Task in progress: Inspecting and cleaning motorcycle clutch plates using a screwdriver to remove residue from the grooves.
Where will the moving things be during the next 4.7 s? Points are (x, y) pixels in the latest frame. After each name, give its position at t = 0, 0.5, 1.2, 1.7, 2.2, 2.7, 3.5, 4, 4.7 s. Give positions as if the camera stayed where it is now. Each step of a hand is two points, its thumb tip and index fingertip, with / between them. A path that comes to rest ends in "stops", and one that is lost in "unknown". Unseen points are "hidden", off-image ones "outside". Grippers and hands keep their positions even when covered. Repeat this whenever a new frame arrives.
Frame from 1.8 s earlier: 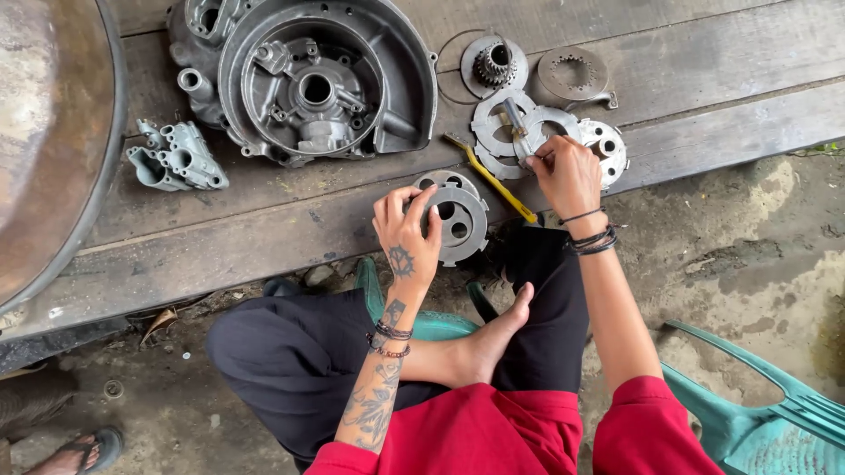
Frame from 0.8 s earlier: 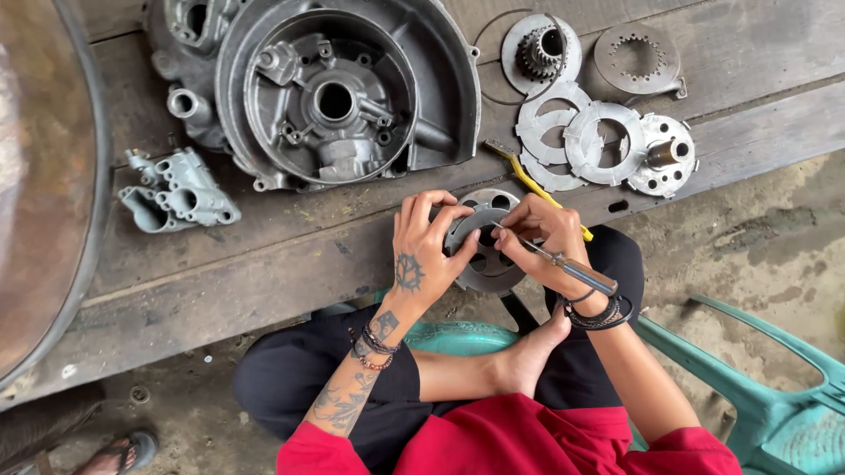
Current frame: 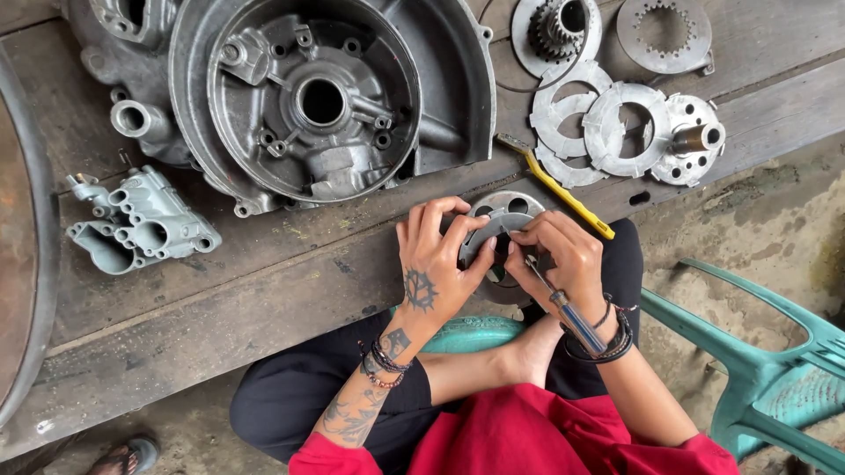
blue-handled screwdriver: (554, 296) (560, 297) (568, 288) (578, 281) (576, 278) (576, 277) (571, 280) (562, 292) (556, 294)

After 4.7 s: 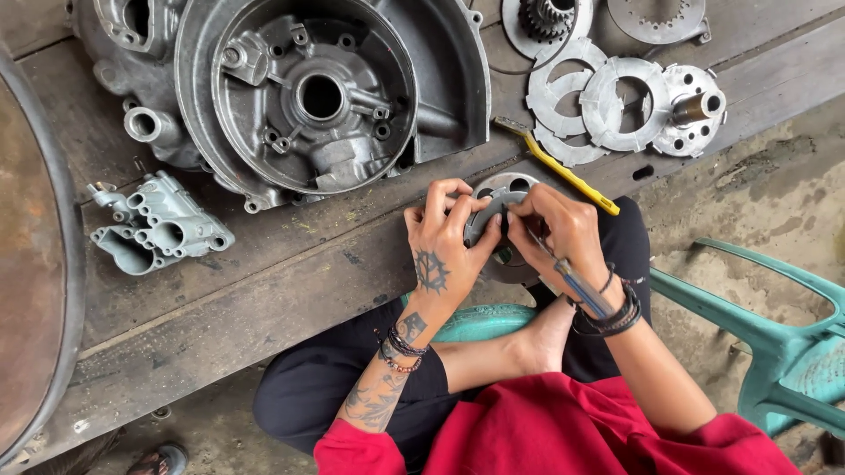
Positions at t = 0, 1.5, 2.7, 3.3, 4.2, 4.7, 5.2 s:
blue-handled screwdriver: (561, 265) (559, 267) (660, 285) (586, 232) (584, 214) (594, 212) (592, 220)
left hand: (495, 211)/(484, 207) (496, 209)/(484, 205) (489, 210)/(487, 199) (492, 201)/(486, 193) (495, 191)/(488, 193) stops
right hand: (510, 214)/(517, 219) (515, 215)/(519, 220) (606, 246)/(584, 242) (528, 209)/(529, 202) (524, 202)/(527, 200) (535, 189)/(537, 192) (531, 195)/(533, 197)

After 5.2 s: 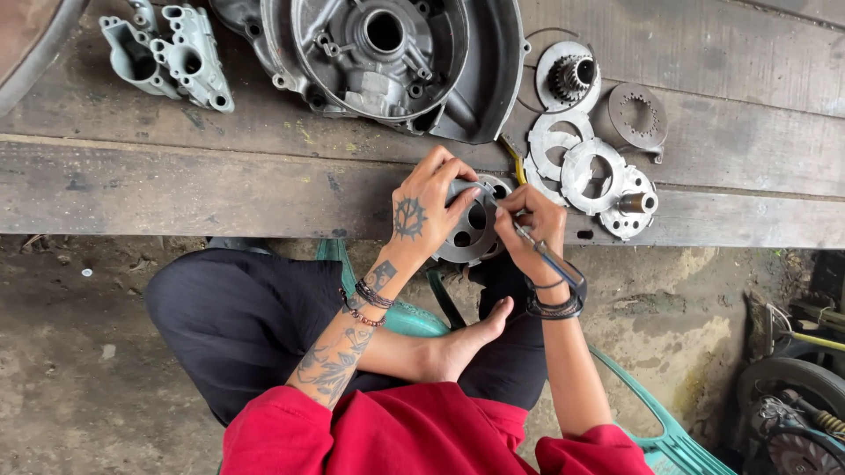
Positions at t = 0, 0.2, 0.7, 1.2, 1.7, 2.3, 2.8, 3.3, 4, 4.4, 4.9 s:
blue-handled screwdriver: (539, 247) (540, 246) (535, 251) (535, 248) (537, 244) (533, 250) (540, 247) (535, 250) (533, 246) (534, 243) (580, 245)
right hand: (501, 207)/(502, 210) (505, 205)/(506, 211) (500, 211)/(502, 215) (500, 210)/(502, 214) (504, 203)/(504, 208) (499, 208)/(502, 215) (507, 205)/(507, 209) (500, 209)/(503, 211) (503, 205)/(505, 207) (504, 204)/(505, 206) (543, 197)/(540, 205)

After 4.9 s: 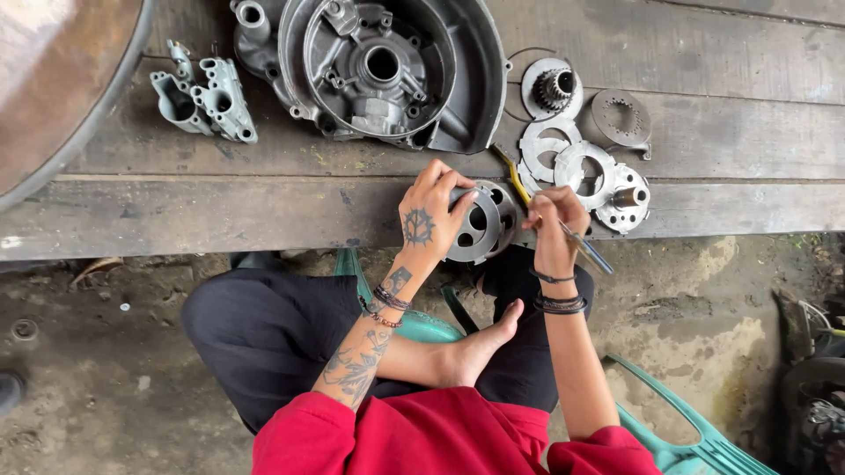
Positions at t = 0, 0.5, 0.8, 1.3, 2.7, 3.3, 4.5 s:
blue-handled screwdriver: (574, 237) (607, 306) (543, 194) (534, 164) (549, 160) stops
yellow cleaning brush: (520, 189) (520, 189) (520, 189) (520, 189) (515, 177) (507, 191) (520, 218)
left hand: (474, 191)/(467, 191) (462, 215)/(464, 190) (488, 298)/(497, 265) (478, 353)/(481, 333) (452, 227)/(430, 191) (450, 211)/(450, 194) (451, 208)/(452, 197)
right hand: (536, 198)/(534, 204) (596, 260)/(591, 262) (553, 174)/(560, 169) (547, 184)/(556, 184) (523, 192)/(535, 178) (518, 210)/(521, 203) (508, 228)/(524, 229)

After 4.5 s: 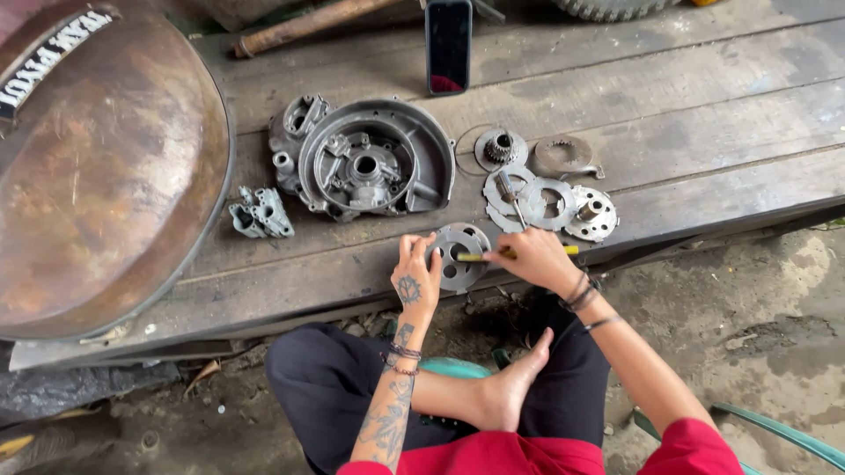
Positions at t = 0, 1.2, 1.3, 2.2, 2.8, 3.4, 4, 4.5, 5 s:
yellow cleaning brush: (512, 253) (535, 226) (509, 251) (514, 242) (519, 238) (545, 223) (515, 209) (506, 205) (506, 205)
right hand: (489, 258)/(506, 257) (509, 222)/(529, 232) (481, 253)/(503, 260) (485, 243)/(504, 248) (498, 240)/(508, 238) (517, 214)/(544, 230) (513, 212)/(508, 200) (514, 232)/(523, 222) (519, 235)/(529, 224)

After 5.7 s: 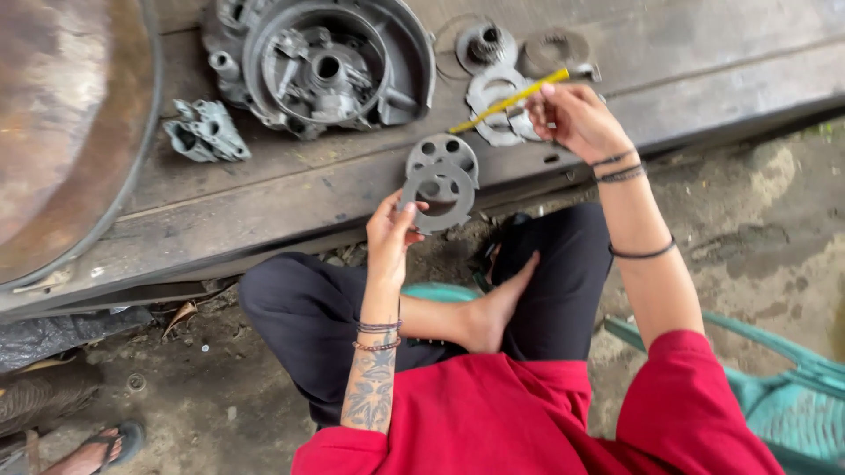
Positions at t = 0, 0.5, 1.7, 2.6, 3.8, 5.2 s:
blue-handled screwdriver: (535, 111) (531, 186) (646, 308) (629, 388) outside (735, 442)
gray tabbed clutch plate: (437, 198) (440, 252) (538, 319) (550, 339) (626, 408) (637, 362)
left hand: (412, 205)/(412, 189) (407, 255)/(411, 237) (469, 305)/(538, 283) (524, 338)/(530, 292) (632, 454)/(645, 362) (634, 336)/(667, 338)
right hand: (542, 89)/(530, 107) (586, 201)/(544, 202) (596, 313)/(592, 307) (601, 342)/(593, 332) (665, 416)/(656, 400) (696, 374)/(686, 363)

